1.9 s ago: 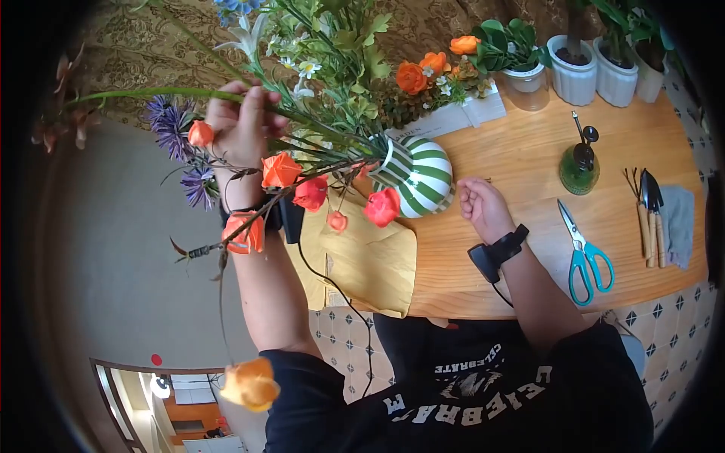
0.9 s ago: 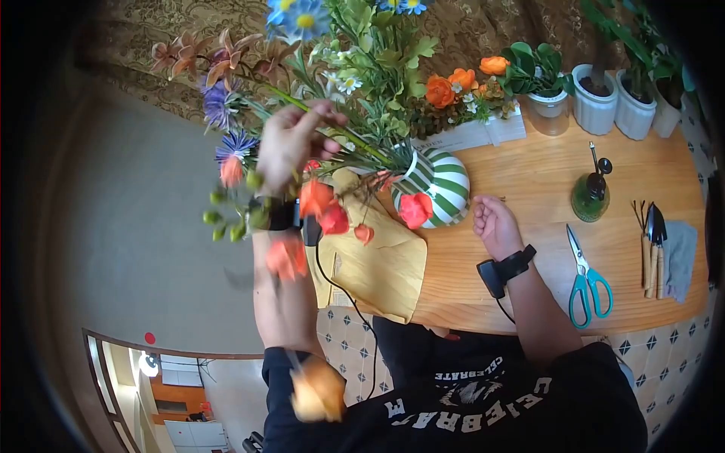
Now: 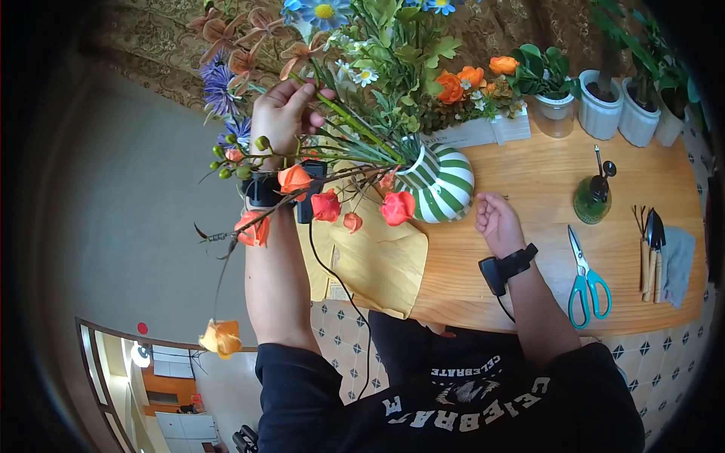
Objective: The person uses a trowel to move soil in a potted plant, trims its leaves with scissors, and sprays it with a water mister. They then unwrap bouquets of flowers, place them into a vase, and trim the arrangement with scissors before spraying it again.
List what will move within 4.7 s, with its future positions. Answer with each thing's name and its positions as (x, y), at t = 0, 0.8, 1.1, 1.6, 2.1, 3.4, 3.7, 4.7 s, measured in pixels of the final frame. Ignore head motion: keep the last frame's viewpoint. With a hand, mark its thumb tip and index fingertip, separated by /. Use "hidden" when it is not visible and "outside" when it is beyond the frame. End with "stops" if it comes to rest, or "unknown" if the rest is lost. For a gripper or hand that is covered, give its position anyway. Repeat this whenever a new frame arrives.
brownish-pink orchid stem: (297, 82) (315, 83) (315, 83) (315, 83) (315, 83) hidden hidden hidden
yellow wrapping sheet with folded corner: (374, 258) (374, 258) (374, 258) (374, 258) (374, 258) (330, 271) (338, 267) (312, 276)
left hand: (311, 84)/(319, 87) (307, 177)/(314, 170) (352, 276)/(357, 271) (362, 303)/(364, 298) (364, 306)/(364, 299) (334, 306)/(327, 298) (326, 313)/(319, 310) (316, 302)/(314, 297)
right hand: (489, 196)/(482, 197) (493, 193)/(483, 194) (492, 192)/(483, 194) (499, 185)/(489, 184) (429, 191)/(440, 150) (384, 267)/(369, 231) (374, 226)/(370, 210) (343, 252)/(344, 220)

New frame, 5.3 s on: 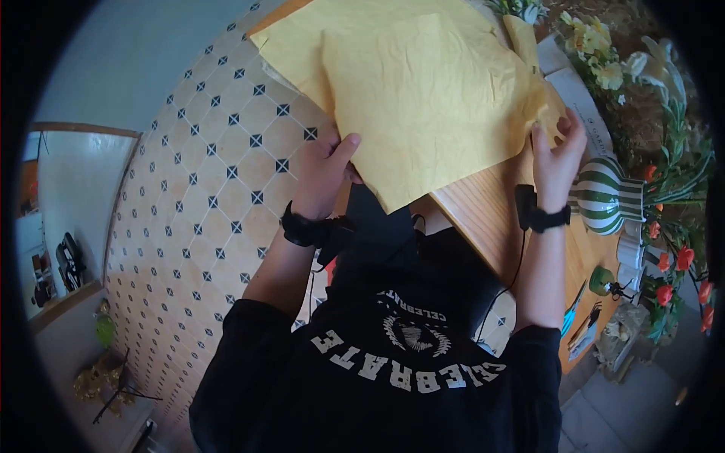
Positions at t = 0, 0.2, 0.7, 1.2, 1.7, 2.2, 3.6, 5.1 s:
yellow wrapping sheet with folded corner: (431, 108) (429, 104) (462, 88) (494, 83) stops
flat yellow wrapping sheet: (300, 48) (300, 48) (300, 48) (300, 48) (319, 50) (321, 45) (371, 26) (414, 6)
newsprint wrapping sheet: (449, 98) (449, 98) (449, 98) (449, 98) (449, 98) (367, 115) (343, 76) (393, 38)
left hand: (353, 138)/(363, 141) (360, 142)/(373, 144) (340, 131)/(339, 125) (332, 125)/(333, 115) (316, 125)/(317, 110) (307, 100)/(305, 88) (301, 88)/(311, 91) (361, 67)/(358, 54)
right hand: (534, 127)/(560, 115) (457, 155)/(466, 146) (475, 137)/(475, 132) (438, 177)/(439, 157) (352, 113)/(367, 95) (355, 93)/(367, 88) (404, 60)/(398, 59) (399, 52)/(388, 55)

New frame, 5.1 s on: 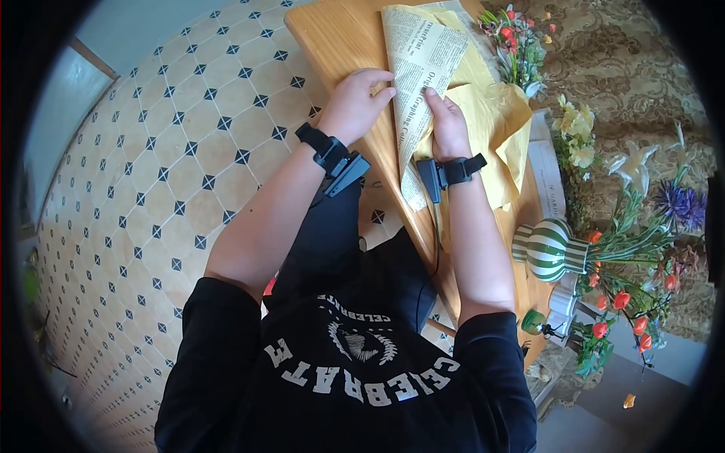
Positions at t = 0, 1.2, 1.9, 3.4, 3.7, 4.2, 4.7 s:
flat yellow wrapping sheet: (470, 62) (475, 65) (474, 62) (431, 62) (468, 78) (434, 61) (422, 71)
newsprint wrapping sheet: (419, 74) (423, 72) (400, 77) (409, 167) (418, 172) stops
left hand: (392, 91)/(392, 77) (427, 110)/(391, 63) (342, 71)/(342, 81) (335, 90)/(320, 74) (328, 92)/(303, 78) (329, 77)/(313, 68) (341, 77)/(335, 68)
right hand: (427, 90)/(414, 88) (436, 96)/(421, 92) (434, 98)/(421, 93) (428, 88)/(425, 100) (488, 83)/(484, 96) (426, 97)/(430, 83) (437, 193)/(468, 159)

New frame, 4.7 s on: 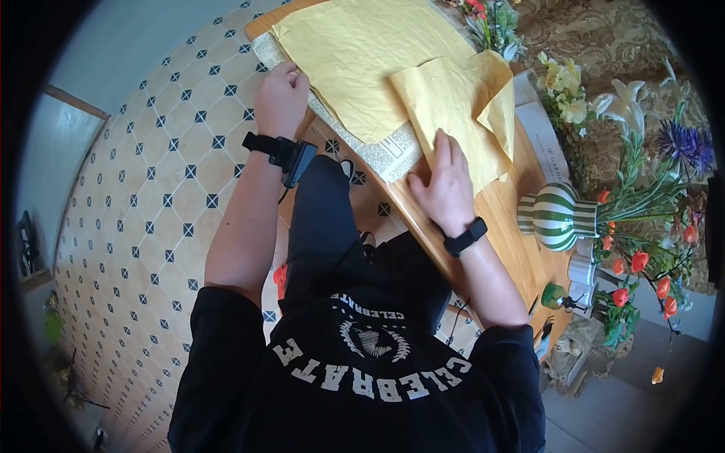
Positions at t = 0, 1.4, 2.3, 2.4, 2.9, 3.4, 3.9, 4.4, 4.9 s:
yellow wrapping sheet with folded corner: (459, 119) (440, 165) (420, 167) (419, 160) (398, 55) (396, 54) (373, 61) (387, 49) (387, 49)
left hand: (301, 76)/(296, 69) (356, 178)/(338, 149) (326, 169)/(328, 169) (329, 167)/(330, 167) (338, 84)/(324, 46) (351, 111)/(354, 81) (368, 163)/(356, 125) (399, 154)/(395, 119) (468, 171)/(470, 166)
right hand: (420, 173)/(445, 131) (423, 241)/(430, 211) (516, 144)/(505, 141) (522, 140)/(510, 136) (488, 83)/(501, 82) (466, 92)/(477, 81) (454, 86)/(470, 79) (505, 254)/(499, 248) (495, 280)/(489, 274)

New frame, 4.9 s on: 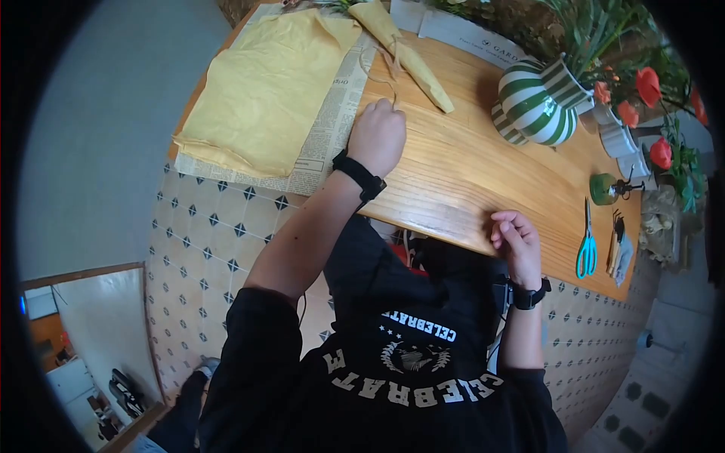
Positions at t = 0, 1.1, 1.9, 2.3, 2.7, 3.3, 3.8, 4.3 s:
green and white striped vase: (538, 103) (538, 103) (538, 103) (538, 103) (538, 103) (550, 112) (536, 105) (535, 104)
thin tan ribbon: (383, 77) (389, 192) (360, 116) (341, 89) stops
left hand: (398, 131)/(397, 124) (292, 207)/(298, 209) (295, 180)/(290, 170) (377, 134)/(384, 129) (528, 100)/(520, 54) (581, 111)/(575, 80) (531, 102)/(520, 54) (428, 101)/(430, 84)
right hand: (503, 221)/(494, 217) (486, 184)/(485, 191) (410, 79)/(406, 70) (541, 211)/(534, 205) (547, 212)/(540, 209) stops

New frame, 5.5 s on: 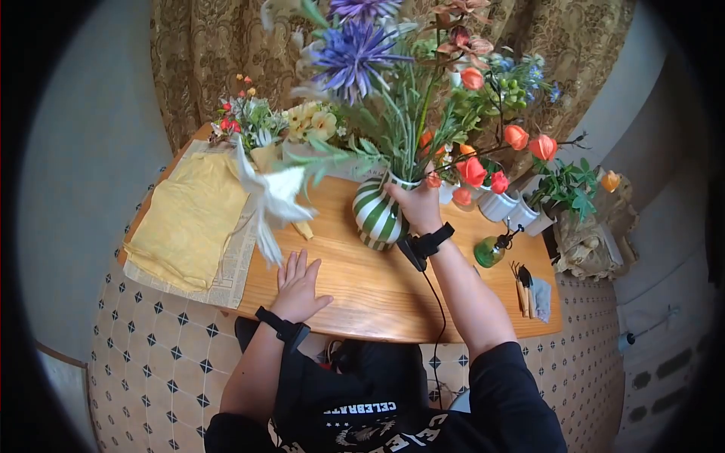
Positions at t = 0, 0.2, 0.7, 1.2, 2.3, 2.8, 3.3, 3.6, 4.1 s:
green and white striped vase: (383, 212) (377, 220) (380, 219) (381, 222) (390, 216) (386, 195) (388, 195) (390, 195) (426, 192)
brownish-pink orchid stem: (438, 74) (435, 58) hidden hidden hidden hidden hidden hidden hidden
left hand: (331, 300)/(314, 261) (331, 300)/(316, 261) (330, 300)/(314, 260) (329, 295)/(314, 261) (403, 196)/(392, 177) (400, 175)/(385, 151) (401, 173)/(389, 163) (408, 183)/(390, 173) (427, 224)/(428, 188)
right hand: (387, 186)/(407, 160) (384, 193)/(398, 158) (393, 206)/(380, 187) (392, 210)/(385, 183) (422, 267)/(419, 252) (433, 263)/(429, 252) (449, 262)/(445, 252) (492, 285)/(490, 282) (499, 299)/(499, 301)

